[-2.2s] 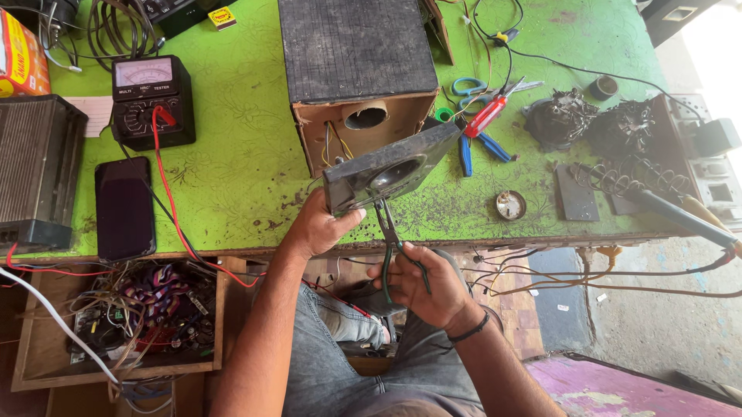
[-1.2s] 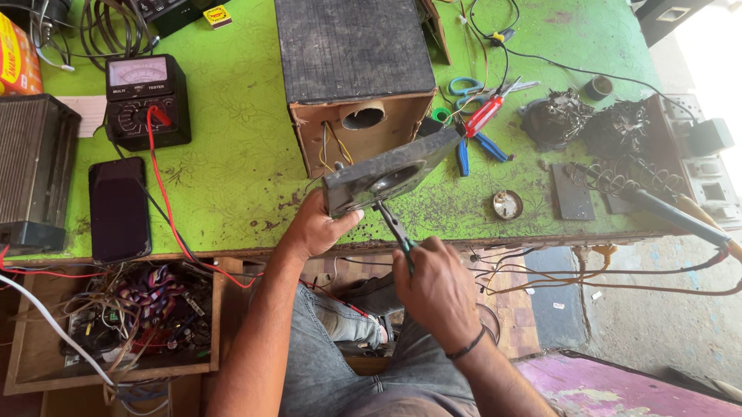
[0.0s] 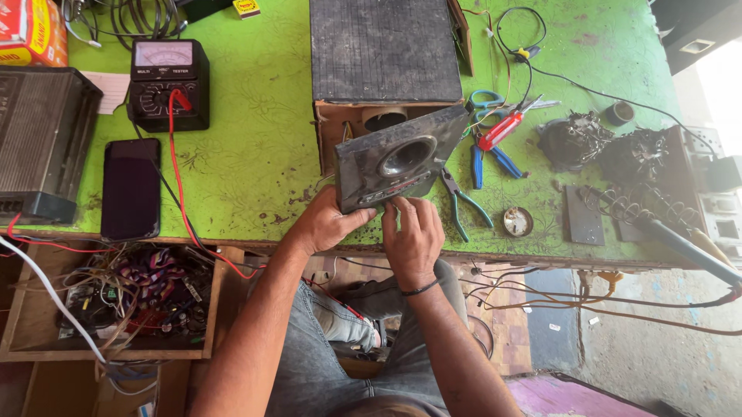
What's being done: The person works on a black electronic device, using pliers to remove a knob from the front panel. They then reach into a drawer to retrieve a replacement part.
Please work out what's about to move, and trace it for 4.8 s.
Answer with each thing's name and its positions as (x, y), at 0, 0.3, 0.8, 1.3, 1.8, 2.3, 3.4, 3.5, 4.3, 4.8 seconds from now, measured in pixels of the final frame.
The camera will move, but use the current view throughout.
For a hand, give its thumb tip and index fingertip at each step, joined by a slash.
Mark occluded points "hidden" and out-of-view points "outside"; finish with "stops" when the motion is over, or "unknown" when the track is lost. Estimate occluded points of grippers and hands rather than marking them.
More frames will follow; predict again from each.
black speaker front panel: (399, 160) (399, 159) (397, 159) (398, 159) (398, 166) (396, 165) (388, 170) (388, 170) (386, 171) (370, 172)
small black knob: hidden hidden hidden hidden hidden hidden (375, 222) (375, 222) (450, 206) (496, 196)
left hand: (373, 213)/(379, 199) (371, 214)/(377, 200) (368, 216)/(375, 204) (368, 217)/(376, 203) (367, 218)/(375, 204) (365, 220)/(373, 206) (357, 226)/(364, 212) (356, 227)/(364, 213) (358, 228)/(363, 215) (350, 233)/(358, 214)
right hand: (390, 205)/(396, 198) (388, 208)/(393, 202) (387, 210)/(394, 206) (385, 209)/(392, 204) (384, 209)/(393, 208) (382, 211)/(390, 209) (366, 227)/(382, 229) (367, 230)/(382, 230) (375, 235)/(386, 235) (491, 202)/(495, 197)

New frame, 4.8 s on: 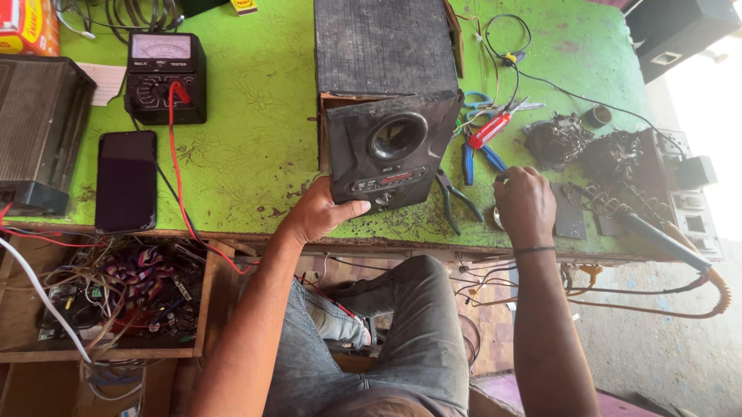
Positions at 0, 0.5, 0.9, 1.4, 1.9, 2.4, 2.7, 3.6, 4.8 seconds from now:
small black knob: (501, 177) (501, 177) hidden hidden hidden hidden hidden hidden (488, 191)
right hand: (496, 183)/(500, 178) (492, 178)/(499, 172) (445, 198)/(448, 198) (452, 198)/(446, 200) (445, 195)/(442, 194) (443, 195)/(440, 194) (442, 195)/(440, 195) (442, 198)/(440, 196) (485, 194)/(490, 182)

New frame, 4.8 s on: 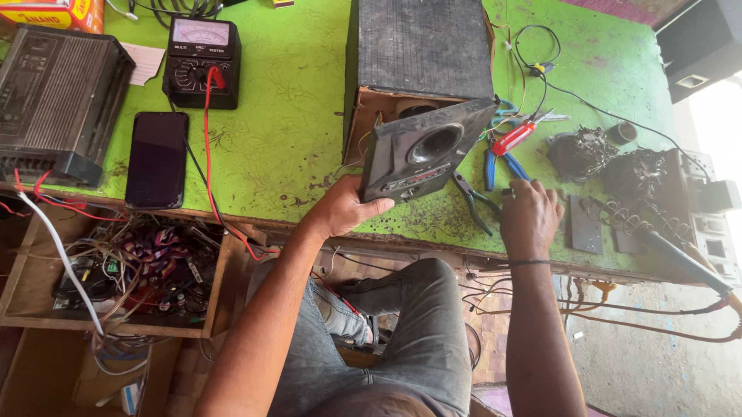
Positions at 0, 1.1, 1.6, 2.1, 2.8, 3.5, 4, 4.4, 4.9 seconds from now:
green-handled needle-nose pliers: (470, 193) (447, 260) (415, 256) (418, 250) stops
left hand: (392, 204)/(393, 195) (396, 205)/(402, 185) (398, 208)/(403, 189) (396, 207)/(401, 189) (394, 205)/(399, 188) (396, 209)/(402, 192) (399, 205)/(405, 182) stops
right hand: (504, 195)/(510, 184) (476, 262)/(444, 269) (443, 261)/(439, 292) (445, 257)/(441, 288) (439, 254)/(423, 271) (446, 249)/(445, 279) (453, 245)/(453, 273) (450, 248)/(449, 277) (451, 249)/(452, 279)

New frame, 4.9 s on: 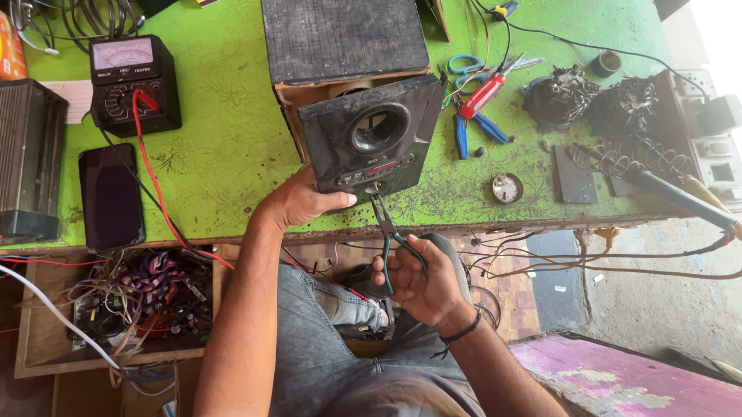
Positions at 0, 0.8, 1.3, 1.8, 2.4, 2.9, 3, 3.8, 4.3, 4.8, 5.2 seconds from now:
black speaker front panel: (371, 140) (370, 138) (371, 144) (371, 155) (372, 160) (365, 149) (365, 149) (357, 155) stops
green-handled needle-nose pliers: (390, 232) (386, 229) (384, 240) (403, 240) (405, 244) (401, 224) (402, 226) (395, 233) stops
left hand: (352, 201)/(357, 176) (350, 200)/(357, 177) (350, 207)/(355, 185) (367, 197)/(381, 168) (381, 199)/(398, 180) (352, 188)/(365, 172) (350, 188)/(364, 170) (354, 194)/(366, 173) (354, 189)/(367, 170) (356, 186)/(367, 171) (350, 189)/(361, 170)
right hand: (414, 236)/(420, 268) (408, 235)/(410, 264) (410, 245)/(413, 278) (432, 242)/(438, 276) (429, 242)/(439, 276) (421, 227)/(428, 255) (423, 224)/(424, 252) (416, 228)/(422, 257) (408, 227)/(397, 250) (414, 231)/(420, 261) (416, 232)/(423, 263)

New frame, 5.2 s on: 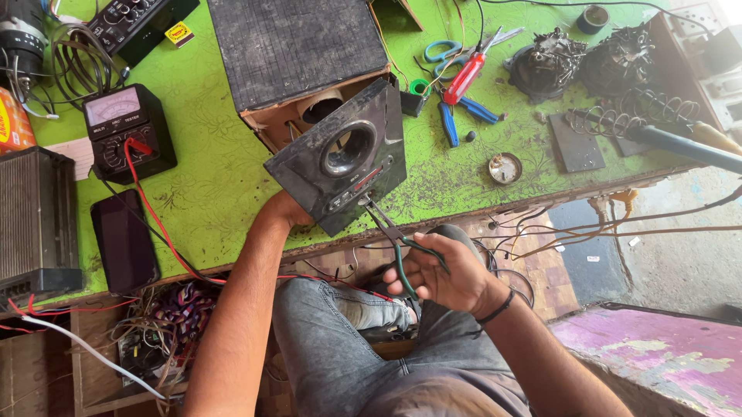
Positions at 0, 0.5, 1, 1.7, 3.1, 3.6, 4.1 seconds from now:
black speaker front panel: (344, 158) (345, 159) (344, 158) (343, 157) (324, 169) (303, 167) (306, 170)
green-handled needle-nose pliers: (397, 236) (399, 241) (395, 235) (392, 229) (395, 245) (381, 247) (385, 245)
left hand: (346, 199)/(355, 178) (358, 197)/(370, 177) (360, 194)/(372, 176) (345, 182)/(352, 168) (328, 184)/(326, 169) (308, 172)/(303, 158) (309, 161)/(304, 145)
right hand: (420, 233)/(432, 266) (422, 238)/(435, 268) (419, 233)/(433, 264) (415, 225)/(413, 256) (422, 241)/(434, 274) (409, 245)/(420, 285) (413, 242)/(401, 271)

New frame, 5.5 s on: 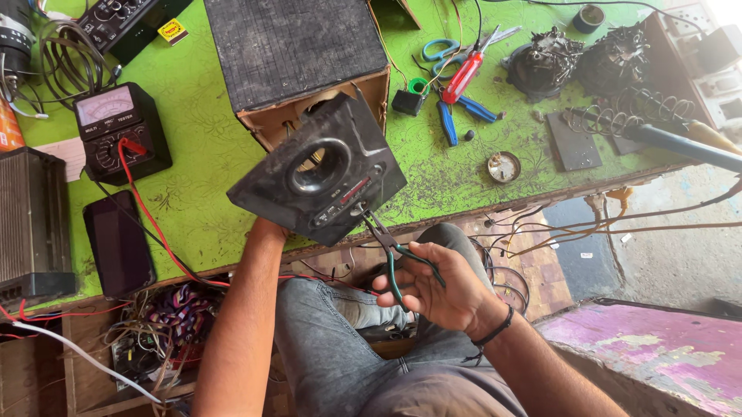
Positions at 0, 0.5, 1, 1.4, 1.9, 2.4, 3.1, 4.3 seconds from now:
black speaker front panel: (323, 173) (324, 176) (322, 167) (323, 172) (333, 172) (348, 136) (382, 150) (368, 140)
green-handled needle-nose pliers: (390, 244) (384, 236) (384, 233) (379, 240) (399, 246) (408, 203) (479, 252) (438, 236)
left hand: (310, 173)/(306, 158) (319, 173)/(316, 157) (317, 177)/(314, 161) (316, 183)/(314, 168) (332, 182)/(329, 164) (349, 163)/(349, 146) (406, 209)/(430, 204) (389, 223)/(391, 202)
right hand: (419, 243)/(432, 274) (407, 234)/(424, 263) (406, 231)/(387, 265) (404, 233)/(402, 258) (427, 236)/(422, 267) (422, 204)/(426, 228) (487, 271)/(479, 283) (463, 237)/(439, 261)

